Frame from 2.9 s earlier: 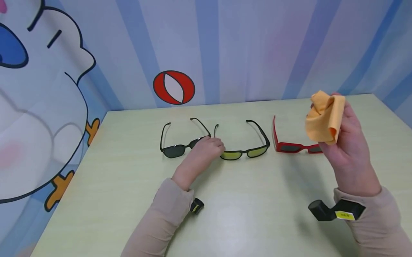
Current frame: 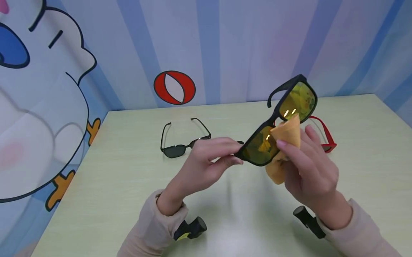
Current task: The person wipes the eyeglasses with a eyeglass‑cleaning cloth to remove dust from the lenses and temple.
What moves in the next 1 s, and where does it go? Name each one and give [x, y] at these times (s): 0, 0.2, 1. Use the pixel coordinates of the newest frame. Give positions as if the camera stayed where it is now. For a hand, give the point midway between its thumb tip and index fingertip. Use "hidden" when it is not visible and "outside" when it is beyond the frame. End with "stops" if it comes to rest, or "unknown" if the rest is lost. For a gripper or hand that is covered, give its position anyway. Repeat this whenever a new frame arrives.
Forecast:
orange cleaning cloth: [285, 143] [281, 143] [254, 155]
right hand: [277, 147] [274, 150] [245, 166]

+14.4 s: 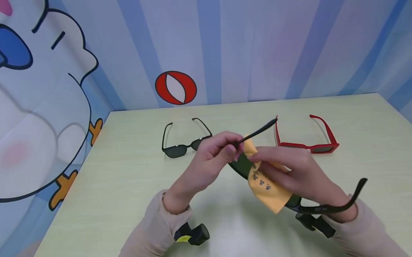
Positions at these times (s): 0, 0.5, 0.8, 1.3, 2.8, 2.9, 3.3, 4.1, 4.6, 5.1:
black sunglasses with yellow mirrored lenses: [259, 184] [259, 182] [259, 182] [258, 182] [254, 184] [255, 184] [251, 180] [251, 180] [263, 188] [253, 181]
orange cleaning cloth: [265, 183] [261, 187] [261, 187] [263, 189] [259, 192] [260, 192] [256, 187] [257, 190] [272, 197] [262, 187]
left hand: [237, 148] [239, 147] [237, 144] [238, 144] [238, 139] [240, 140] [240, 141] [237, 137] [246, 146] [241, 142]
right hand: [251, 162] [243, 172] [244, 175] [251, 176] [246, 177] [246, 177] [246, 169] [244, 175] [253, 174] [250, 160]

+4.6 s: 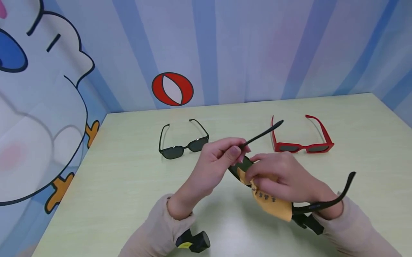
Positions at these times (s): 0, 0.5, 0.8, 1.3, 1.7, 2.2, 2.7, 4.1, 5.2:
black sunglasses with yellow mirrored lenses: [259, 188] [248, 181] [245, 174] [237, 172] [234, 165] [234, 168] [232, 170] [232, 166] [225, 166]
orange cleaning cloth: [267, 197] [257, 187] [259, 162] [272, 142] [254, 156] [247, 163] [254, 172] [259, 168] [257, 161]
left hand: [241, 147] [236, 142] [229, 136] [213, 129] [204, 126] [210, 127] [211, 126] [211, 126] [207, 123]
right hand: [249, 174] [246, 160] [260, 138] [284, 127] [262, 162] [257, 166] [262, 174] [262, 174] [265, 161]

